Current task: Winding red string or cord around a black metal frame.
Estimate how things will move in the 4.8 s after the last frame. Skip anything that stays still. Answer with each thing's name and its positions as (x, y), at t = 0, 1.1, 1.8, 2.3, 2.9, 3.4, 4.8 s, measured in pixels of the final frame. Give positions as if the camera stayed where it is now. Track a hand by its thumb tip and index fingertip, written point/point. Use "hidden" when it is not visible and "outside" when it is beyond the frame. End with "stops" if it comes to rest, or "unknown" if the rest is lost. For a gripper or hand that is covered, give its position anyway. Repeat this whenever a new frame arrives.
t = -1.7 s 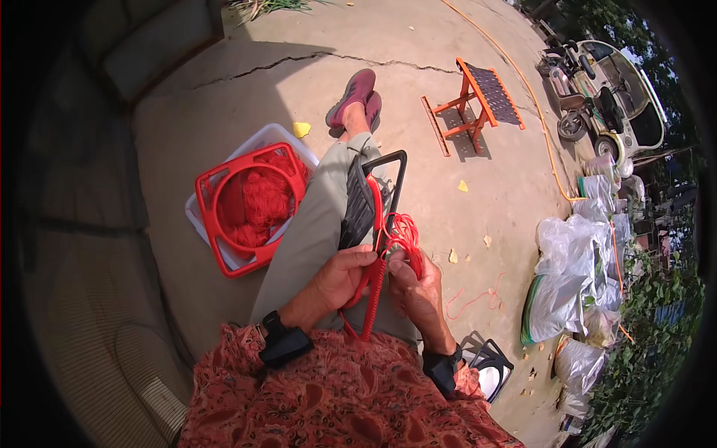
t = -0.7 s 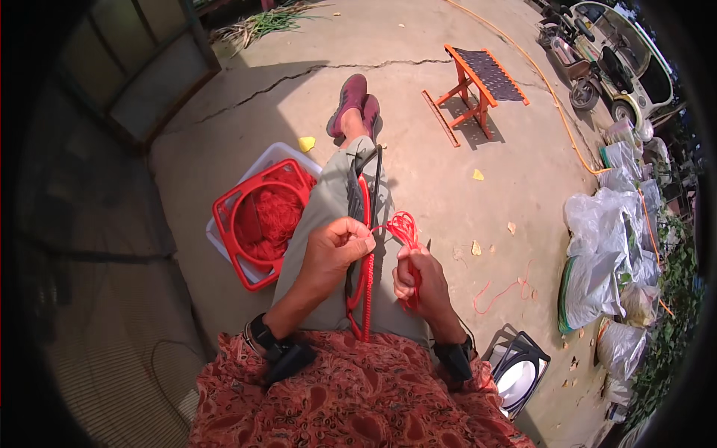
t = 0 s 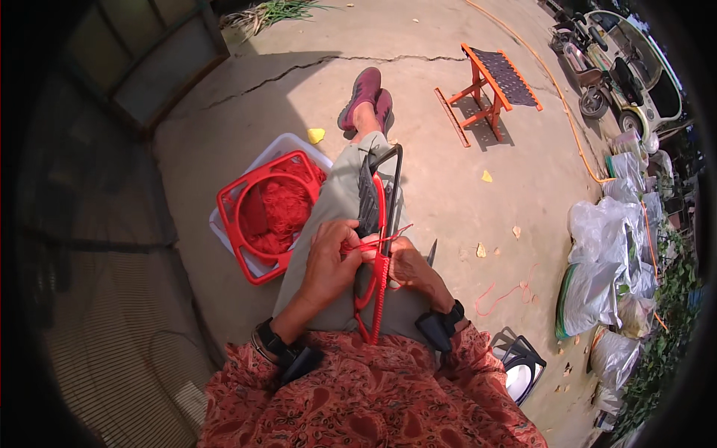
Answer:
bundle of red cord: (364, 246) (477, 244) (486, 260) (428, 261) (488, 277) (429, 255) (402, 243)
left hand: (356, 244)/(351, 244) (395, 233)/(391, 228) (348, 216)/(350, 204) (361, 241)/(376, 245) (379, 241)/(392, 243) (377, 242)/(393, 245) (378, 248)/(395, 252)
right hand: (370, 247)/(367, 255) (490, 248)/(472, 243) (487, 255)/(483, 258) (417, 268)/(411, 280) (484, 271)/(474, 269) (418, 269)/(425, 286) (393, 262)/(396, 254)

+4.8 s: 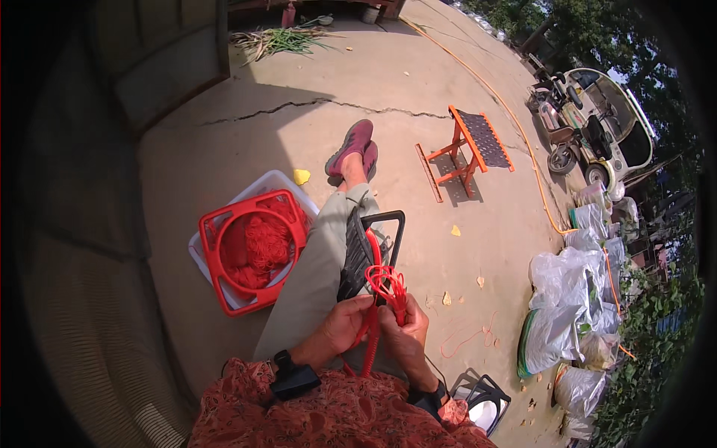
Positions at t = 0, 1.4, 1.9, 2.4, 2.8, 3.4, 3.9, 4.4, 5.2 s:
bundle of red cord: (391, 291) (371, 296) (364, 298) (387, 314) (394, 317) (410, 318) (418, 314) (433, 313) (377, 266)
black metal frame with red plastic rim: (370, 289) (355, 280) (355, 278) (365, 284) (364, 287) (361, 290) (360, 294) (365, 286) (377, 297)
left hand: (367, 295)/(381, 299) (350, 307)/(362, 301) (350, 310)/(359, 305) (363, 303)/(372, 306) (364, 302)/(370, 308) (360, 305)/(366, 314) (359, 311)/(368, 310) (349, 287)/(361, 278) (371, 270)/(378, 251)
right hand: (382, 307)/(385, 301) (374, 313)/(377, 307) (368, 315)/(373, 305) (383, 330)/(381, 307) (383, 338)/(384, 331) (401, 333)/(400, 330) (413, 331)/(413, 329) (426, 327)/(422, 319) (389, 273)/(392, 266)

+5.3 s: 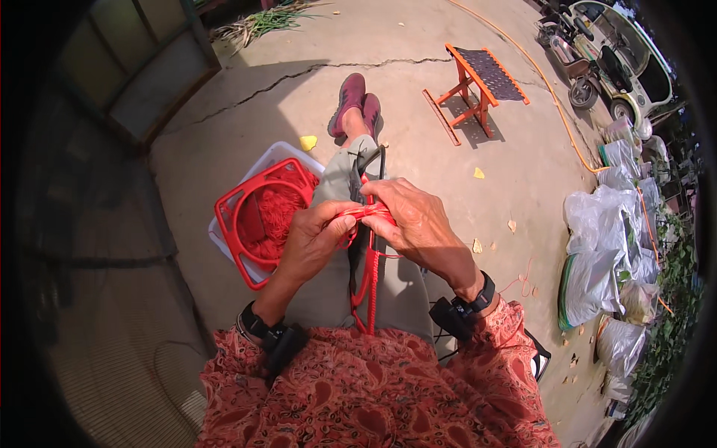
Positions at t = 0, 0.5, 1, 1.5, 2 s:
bundle of red cord: (361, 214) (366, 219) (366, 228) (582, 264) (435, 252)
left hand: (351, 220)/(358, 208) (358, 231)/(365, 228) (368, 251)/(374, 253) (364, 248)/(376, 245) (362, 250)/(377, 245)
right hand: (375, 210)/(379, 199) (385, 245)/(383, 237) (389, 256)/(388, 245) (600, 251)/(589, 264) (428, 259)/(424, 239)

